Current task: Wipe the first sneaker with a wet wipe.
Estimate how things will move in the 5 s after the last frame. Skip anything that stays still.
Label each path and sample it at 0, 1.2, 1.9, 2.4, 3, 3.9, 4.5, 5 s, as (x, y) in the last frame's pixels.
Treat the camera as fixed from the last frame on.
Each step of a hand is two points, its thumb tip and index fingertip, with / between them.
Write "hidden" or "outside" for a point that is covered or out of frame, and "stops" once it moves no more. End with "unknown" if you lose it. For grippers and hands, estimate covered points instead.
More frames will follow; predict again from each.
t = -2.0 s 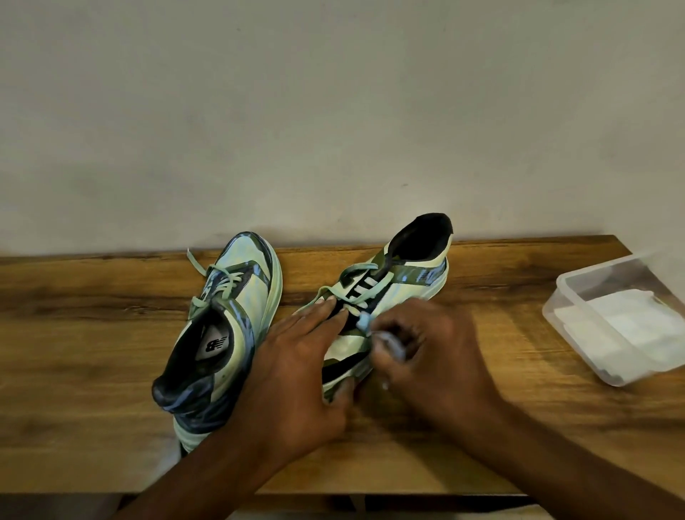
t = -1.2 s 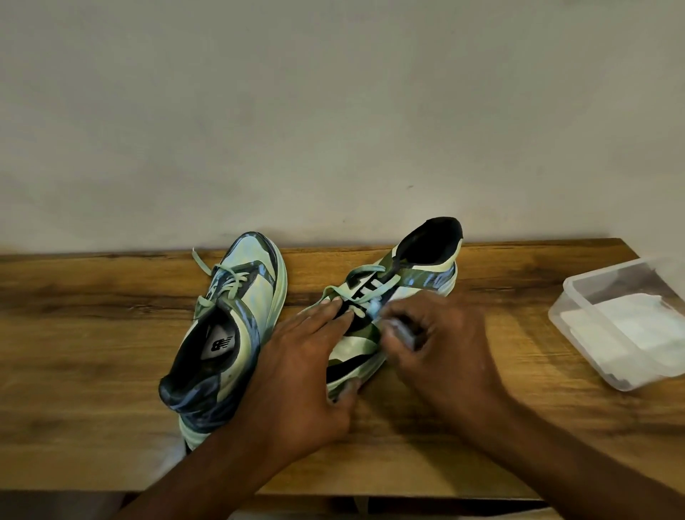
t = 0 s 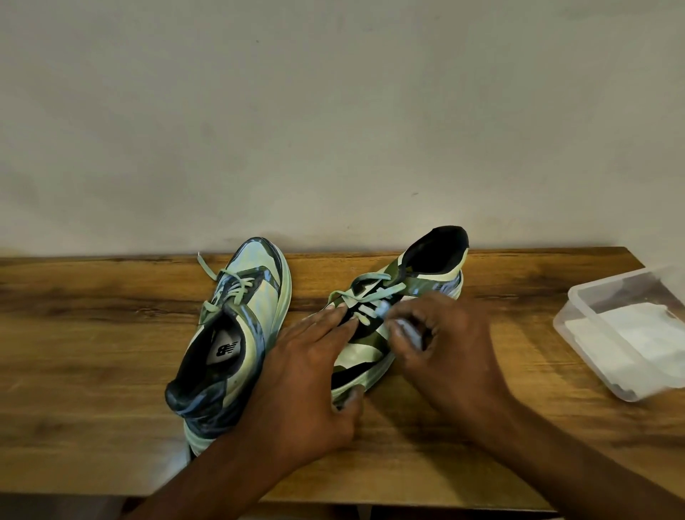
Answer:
blue-stained white wet wipe: (401, 324) (380, 372) (411, 341) (396, 349) (391, 331) (412, 290) (442, 278) (422, 298)
left hand: (362, 398)/(356, 322) (360, 394)/(356, 318) (370, 397)/(359, 318) (371, 400)/(359, 316) (387, 405)/(366, 291) (397, 360)/(374, 298) (403, 377)/(385, 314) (399, 388)/(395, 332)
right hand: (392, 328)/(383, 315) (379, 379)/(377, 366) (410, 341)/(413, 335) (401, 347)/(402, 341) (394, 338)/(394, 327) (409, 290)/(406, 276) (431, 277)/(427, 262) (411, 302)/(404, 290)

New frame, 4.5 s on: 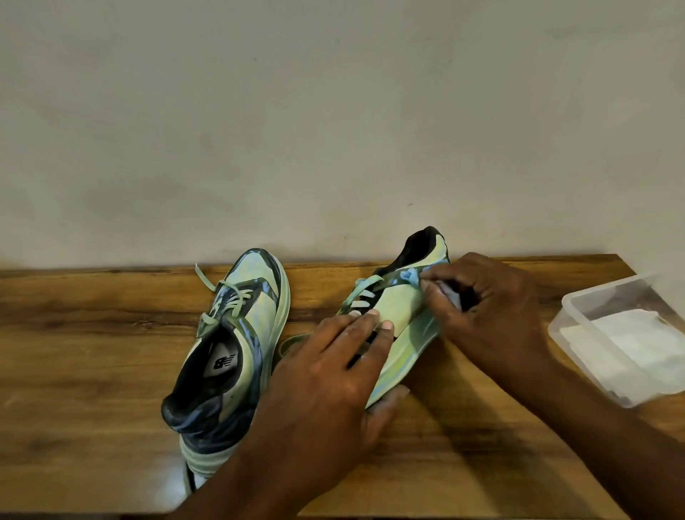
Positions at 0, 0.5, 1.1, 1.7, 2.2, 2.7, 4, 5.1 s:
mint and olive green sneaker: (385, 311) (378, 322) (383, 327) (381, 329) (393, 318) (392, 313) (382, 324) (381, 322)
blue-stained white wet wipe: (439, 288) (420, 308) (445, 293) (418, 324) (445, 306) (454, 300) (415, 321) (428, 300)
left hand: (402, 387)/(384, 324) (399, 399)/(393, 342) (387, 401)/(391, 351) (389, 406)/(395, 361) (384, 386)/(388, 335) (382, 388)/(387, 334) (383, 401)/(391, 348) (382, 397)/(388, 347)
right hand: (428, 287)/(424, 273) (409, 312)/(402, 300) (438, 285)/(433, 285) (397, 318)/(395, 318) (439, 299)/(440, 291) (454, 286)/(457, 281) (409, 328)/(400, 324) (428, 310)/(419, 300)

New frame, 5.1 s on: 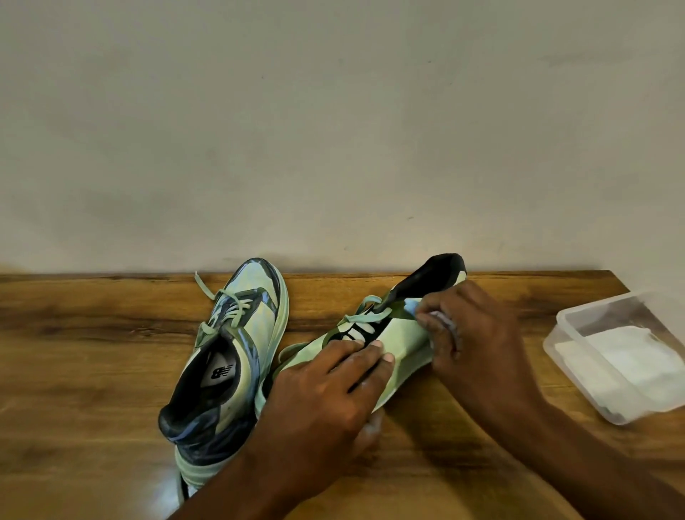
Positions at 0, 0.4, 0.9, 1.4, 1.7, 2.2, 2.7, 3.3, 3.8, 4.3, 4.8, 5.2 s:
mint and olive green sneaker: (380, 335) (383, 325) (382, 319) (382, 320) (383, 320) (383, 329) (382, 332) (382, 333) (380, 336) (381, 332) (384, 318) (382, 304)
blue-stained white wet wipe: (426, 313) (430, 321) (396, 350) (419, 331) (397, 345) (432, 312) (453, 305) (451, 294) (467, 303) (445, 298) (492, 324) (509, 338)
left hand: (379, 410)/(386, 359) (373, 398)/(377, 342) (370, 398)/(371, 336) (368, 396)/(371, 336) (369, 394)/(373, 339) (371, 408)/(379, 351) (372, 413)/(383, 358) (371, 409)/(382, 357) (371, 407)/(380, 360) (366, 402)/(377, 356) (354, 385)/(391, 327) (324, 346)/(370, 292)
right hand: (426, 323)/(417, 313) (429, 319)/(428, 308) (399, 351)/(394, 337) (420, 324)/(415, 314) (400, 344)/(394, 334) (436, 301)/(434, 292) (455, 293)/(456, 279) (455, 292)/(453, 279) (468, 287)/(469, 278) (440, 298)/(441, 287) (491, 305)/(496, 290) (510, 323)/(509, 316)

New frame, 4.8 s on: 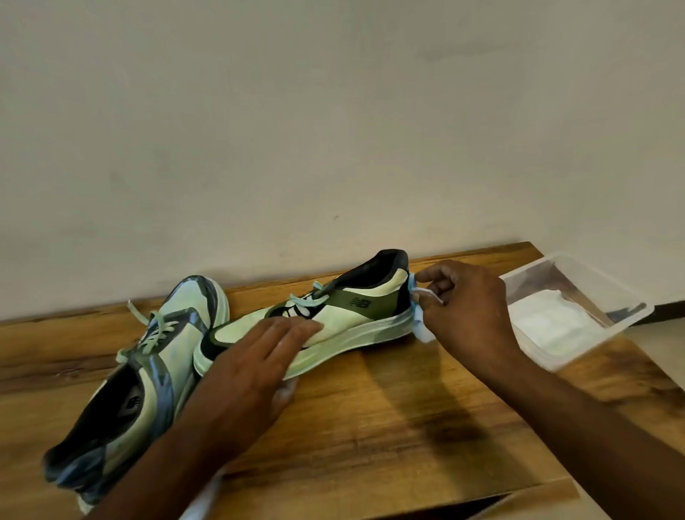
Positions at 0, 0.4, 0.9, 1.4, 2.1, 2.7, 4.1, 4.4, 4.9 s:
mint and olive green sneaker: (316, 319) (318, 306) (321, 305) (315, 305) (319, 304) (309, 303) (324, 310) stops
blue-stained white wet wipe: (418, 310) (433, 320) (404, 329) (388, 321) (399, 308) (368, 317) (396, 324) (401, 334) (394, 326)
left hand: (294, 391)/(320, 328) (265, 357)/(302, 296) (380, 333)/(367, 296) (370, 300)/(360, 310) (374, 302)/(367, 305) (363, 314)/(361, 302) (351, 343)/(355, 317) (347, 346)/(350, 324) (340, 351)/(346, 329)
right hand: (415, 292)/(418, 277) (432, 306)/(431, 300) (414, 310)/(416, 301) (395, 312)/(401, 310) (410, 299)/(414, 294) (375, 313)/(376, 310) (404, 317)/(406, 311) (411, 333)/(411, 324) (396, 314)/(400, 311)

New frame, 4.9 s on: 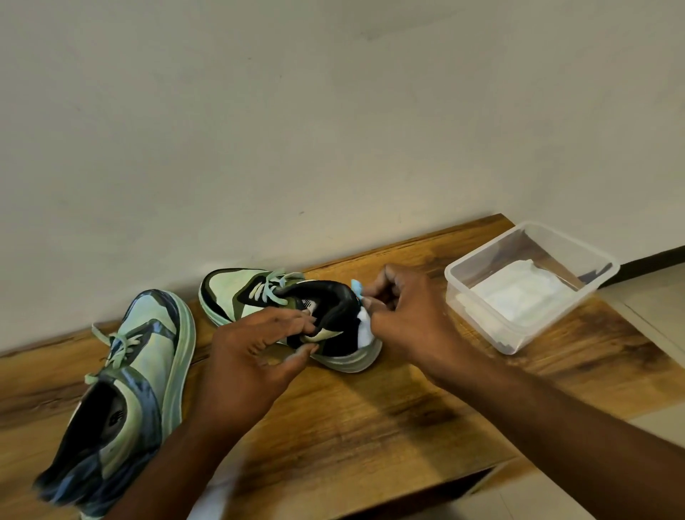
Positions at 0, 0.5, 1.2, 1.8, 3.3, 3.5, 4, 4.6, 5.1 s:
mint and olive green sneaker: (291, 313) (281, 316) (276, 329) (272, 336) (251, 344) (270, 352) (280, 321) (257, 324) (259, 323)
blue-stained white wet wipe: (363, 316) (338, 326) (346, 355) (357, 364) (283, 328) (283, 344) (265, 339) (250, 342) (250, 366)
left hand: (310, 348)/(313, 326) (305, 350)/(309, 327) (353, 382)/(246, 324) (327, 362)/(263, 328) (202, 396)/(223, 358) (216, 399)/(242, 364) (210, 368)/(203, 348) (258, 394)/(226, 334) (261, 401)/(227, 335)
right hand: (365, 304)/(367, 301) (342, 313)/(343, 311) (342, 339)/(346, 336) (351, 351)/(348, 345) (292, 321)/(281, 309) (285, 334)/(276, 323) (282, 339)/(258, 322) (259, 343)/(247, 330) (260, 363)/(244, 348)

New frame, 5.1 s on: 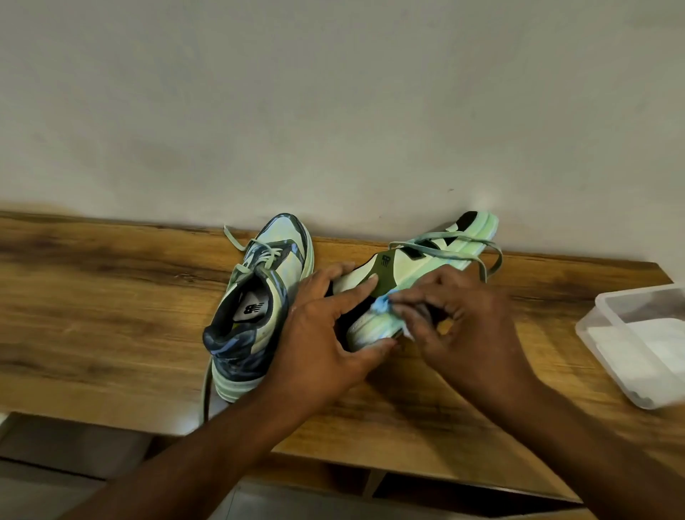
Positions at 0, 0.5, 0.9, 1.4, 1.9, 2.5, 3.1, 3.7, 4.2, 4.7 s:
mint and olive green sneaker: (410, 277) (413, 276) (416, 275) (416, 276) (422, 278) (437, 285) (430, 286) (434, 288) stops
blue-stained white wet wipe: (392, 311) (388, 338) (395, 331) (427, 304) (427, 294) (390, 323) (413, 302) (387, 327) (410, 310) (427, 300)
left hand: (393, 346)/(372, 276) (389, 342)/(378, 275) (386, 346)/(380, 277) (397, 348)/(380, 278) (392, 348)/(387, 280) (383, 352)/(388, 279) (383, 360)/(385, 288) (386, 362)/(386, 294) stops
right hand: (401, 312)/(393, 293) (383, 346)/(374, 328) (388, 341)/(384, 325) (416, 309)/(421, 300) (427, 301)/(421, 283) (400, 347)/(388, 326) (424, 317)/(414, 297) (399, 346)/(388, 324) (417, 324)/(410, 304) (433, 306)/(424, 291)

